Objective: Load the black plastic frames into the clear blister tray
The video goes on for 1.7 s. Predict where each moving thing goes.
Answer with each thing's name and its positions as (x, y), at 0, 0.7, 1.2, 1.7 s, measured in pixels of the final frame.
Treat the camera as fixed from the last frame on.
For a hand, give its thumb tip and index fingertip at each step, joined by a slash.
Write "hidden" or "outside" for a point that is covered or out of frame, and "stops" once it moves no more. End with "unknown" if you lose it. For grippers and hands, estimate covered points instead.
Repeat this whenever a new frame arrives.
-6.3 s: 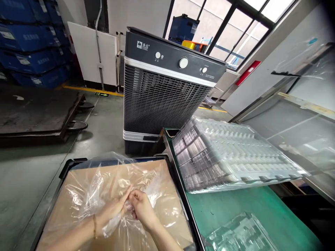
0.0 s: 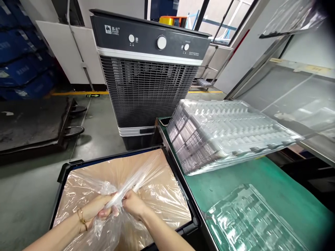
left hand: (118, 188)/(117, 212) (115, 199)/(115, 201) (123, 200)/(126, 200) unknown
right hand: (115, 201)/(110, 206) (131, 201)/(132, 204) (131, 208)/(131, 212) (130, 202)/(127, 211)

